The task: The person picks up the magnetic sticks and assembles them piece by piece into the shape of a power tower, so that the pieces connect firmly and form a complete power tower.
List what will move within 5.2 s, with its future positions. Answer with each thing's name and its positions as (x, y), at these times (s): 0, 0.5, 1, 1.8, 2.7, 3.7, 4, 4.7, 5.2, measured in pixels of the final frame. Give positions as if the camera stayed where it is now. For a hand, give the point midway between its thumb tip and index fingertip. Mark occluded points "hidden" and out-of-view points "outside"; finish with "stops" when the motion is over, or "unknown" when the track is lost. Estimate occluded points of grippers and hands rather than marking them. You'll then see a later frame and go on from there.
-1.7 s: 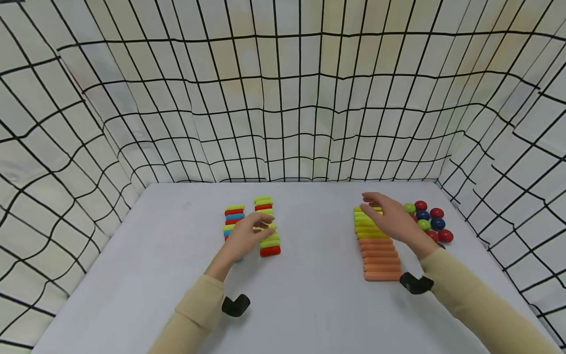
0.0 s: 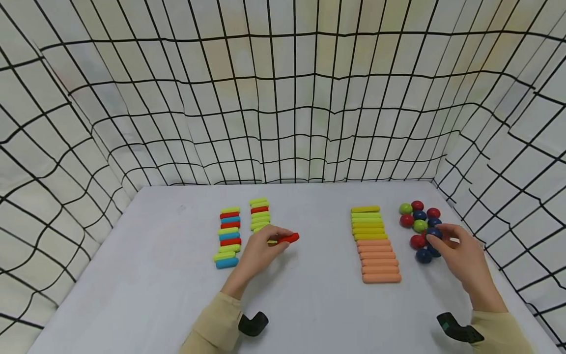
short red magnetic stick: (289, 238) (321, 228) (323, 237) (320, 253) (317, 247) (317, 242) (319, 241) (315, 239) (316, 249)
dark blue magnetic ball: (434, 234) (343, 223) (334, 228) (309, 235) (303, 234) (303, 229) (306, 228) (304, 228) (312, 234)
dark blue magnetic ball: (424, 256) (424, 256) (424, 256) hidden (422, 255) (406, 238) (355, 244) (327, 250) (322, 266)
left hand: (280, 239) (309, 228) (313, 232) (303, 235) (296, 232) (296, 227) (298, 226) (297, 226) (302, 229)
right hand: (418, 229) (332, 219) (322, 223) (381, 229) (415, 255) (391, 236) (342, 243) (313, 250) (307, 244)

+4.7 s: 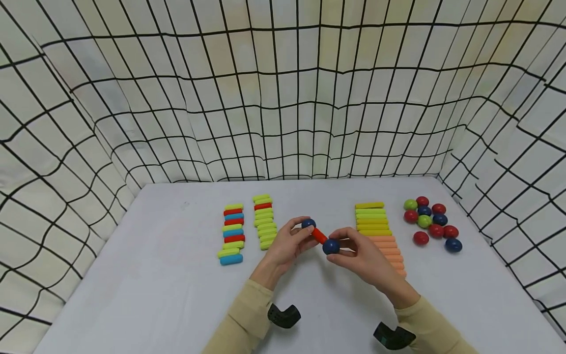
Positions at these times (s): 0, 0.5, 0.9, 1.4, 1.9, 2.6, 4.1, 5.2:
short red magnetic stick: (319, 236) (320, 247) (319, 253) (329, 242) (331, 239) (330, 245) (307, 234) (311, 235)
dark blue magnetic ball: (308, 225) (316, 231) (315, 236) (323, 226) (324, 223) (319, 230) (295, 245) (304, 249)
dark blue magnetic ball: (331, 247) (325, 263) (325, 270) (337, 260) (341, 256) (343, 260) (317, 225) (316, 225)
red magnetic ball: (421, 238) (421, 238) (421, 238) (421, 238) (421, 238) (421, 238) (421, 238) (413, 225)
short lime-green magnetic stick: (267, 245) (267, 245) (267, 245) (271, 245) (275, 245) (306, 238) (309, 253) (320, 251)
left hand: (301, 223) (305, 226) (306, 233) (274, 237) (266, 247) (293, 238) (293, 247) (303, 251)
right hand: (317, 247) (311, 242) (308, 249) (321, 239) (323, 235) (320, 239) (409, 216) (397, 226)

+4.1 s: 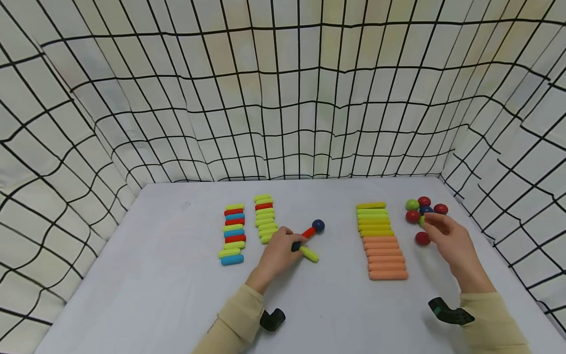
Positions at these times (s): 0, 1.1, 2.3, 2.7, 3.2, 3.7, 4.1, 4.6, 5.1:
short red magnetic stick: (308, 234) (312, 235) (318, 243) (317, 247) (323, 232) (327, 236) (318, 244) (314, 253) (311, 248)
dark blue magnetic ball: (296, 246) (304, 249) (299, 250) (301, 251) (315, 223) (324, 220) hidden hidden hidden
dark blue magnetic ball: (318, 225) (317, 226) (330, 236) (331, 244) (338, 248) (331, 248) (305, 255) (300, 264) (295, 254)
red magnetic ball: (423, 238) (415, 226) (329, 276) (322, 281) (298, 247) (295, 229) (301, 219) (298, 226) (305, 220)
short lime-green magnetic stick: (310, 254) (321, 252) (314, 263) (311, 264) (307, 234) (310, 225) (314, 226) (311, 234) (314, 230)
short lime-green magnetic stick: (266, 239) (266, 239) (266, 239) (271, 238) (276, 237) (289, 239) (293, 238) (292, 236) (298, 231)
left hand: (294, 247) (304, 251) (298, 253) (280, 236) (267, 238) (277, 241) (281, 240) (281, 237) (286, 236)
right hand: (411, 217) (399, 226) (322, 248) (313, 247) (314, 234) (308, 222) (311, 234) (309, 242) (309, 236)

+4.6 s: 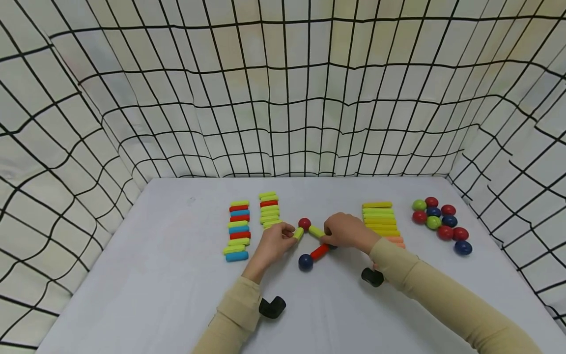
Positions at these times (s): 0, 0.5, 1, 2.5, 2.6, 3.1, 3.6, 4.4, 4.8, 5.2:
short red magnetic stick: (319, 252) (316, 246) (316, 247) (313, 244) (313, 244) (312, 237) (311, 235) (309, 238) (304, 220) (303, 217)
dark blue magnetic ball: hidden hidden hidden (329, 249) (330, 250) (327, 244) (327, 241) (323, 248) (305, 234) (297, 231)
dark blue magnetic ball: (305, 263) (300, 252) (301, 251) (296, 238) (297, 237) (298, 230) (297, 229) (296, 228) (302, 207) (308, 206)
red magnetic ball: (304, 224) (311, 218) hidden (322, 220) (323, 220) (324, 216) (323, 214) (325, 218) (332, 217) (328, 228)
short lime-green magnetic stick: (298, 234) (304, 230) (303, 237) (310, 228) (310, 229) (311, 222) (311, 221) (312, 224) (316, 213) (318, 216)
short lime-green magnetic stick: hidden hidden hidden (278, 230) (278, 230) (295, 219) (298, 215) (297, 216) (305, 198) (311, 196)
short lime-green magnetic stick: (272, 224) (272, 224) (272, 224) hidden hidden hidden hidden (278, 226) (279, 229) (295, 215)
left hand: (286, 235) (291, 234) (292, 243) (266, 231) (268, 231) (286, 221) (288, 217) (266, 218) (272, 227) (285, 215)
right hand: (314, 240) (314, 235) (296, 236) (313, 250) (314, 249) (313, 243) (316, 241) (313, 217) (316, 218) (315, 225)

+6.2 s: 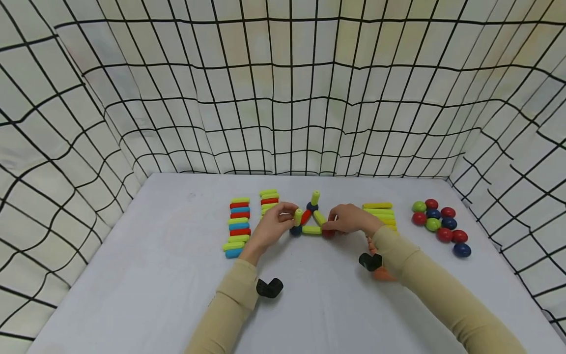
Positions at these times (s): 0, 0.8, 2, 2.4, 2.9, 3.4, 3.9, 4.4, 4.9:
short red magnetic stick: (306, 217) (307, 220) (313, 209) (314, 211) (312, 219) (313, 225) stops
dark blue magnetic ball: (295, 231) (294, 228) (298, 205) (295, 208) (299, 224) (303, 238) (307, 242) stops
dark blue magnetic ball: (312, 207) (317, 212) (328, 213) (327, 213) (325, 212) (320, 215) stops
dark blue magnetic ball: (462, 250) (462, 250) (462, 250) (462, 250) (462, 250) (462, 250) (461, 249) (420, 235) (372, 220)
red magnetic ball: (328, 232) (325, 240) (305, 231) (311, 237) (326, 241) (336, 241) (341, 240) stops
short lime-green magnetic stick: (311, 230) (309, 233) hidden hidden (312, 233) (319, 238) (324, 241) stops
short lime-green magnetic stick: (319, 218) (321, 225) (317, 222) (321, 222) (325, 224) (326, 227) stops
short lime-green magnetic stick: (315, 199) (321, 202) (330, 201) (329, 201) (327, 202) (321, 204) stops
short lime-green magnetic stick: (298, 217) (297, 216) (300, 196) (298, 200) (302, 213) (304, 226) (309, 230) stops
short lime-green magnetic stick: hidden (276, 220) (308, 218) (315, 224) (329, 228) (337, 229) (341, 229) stops
left hand: (285, 213) (263, 219) (299, 217) (300, 218) (292, 215) (295, 231) (299, 237) stops
right hand: (315, 226) (306, 210) (315, 211) (314, 211) (317, 210) (374, 206) (456, 238) unknown

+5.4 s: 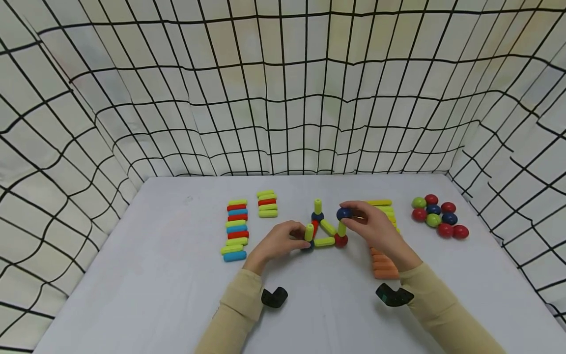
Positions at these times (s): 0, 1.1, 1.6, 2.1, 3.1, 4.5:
dark blue magnetic ball: (317, 217) (319, 217) (319, 218) (319, 217) (328, 223) (312, 215)
dark blue magnetic ball: (344, 214) (345, 219) (345, 220) (345, 220) (345, 233) (346, 206)
red magnetic ball: (341, 240) (340, 242) (342, 241) (342, 242) (340, 255) (342, 228)
red magnetic ball: (460, 232) (460, 232) (459, 225) (421, 217) (334, 200) (314, 192)
short lime-green magnetic stick: (318, 206) (319, 206) (320, 207) (320, 206) (331, 213) (313, 205)
short lime-green magnetic stick: (342, 228) (342, 232) (342, 233) (343, 233) (342, 246) (344, 218)
right hand: (330, 214) (442, 205) (444, 220) unknown

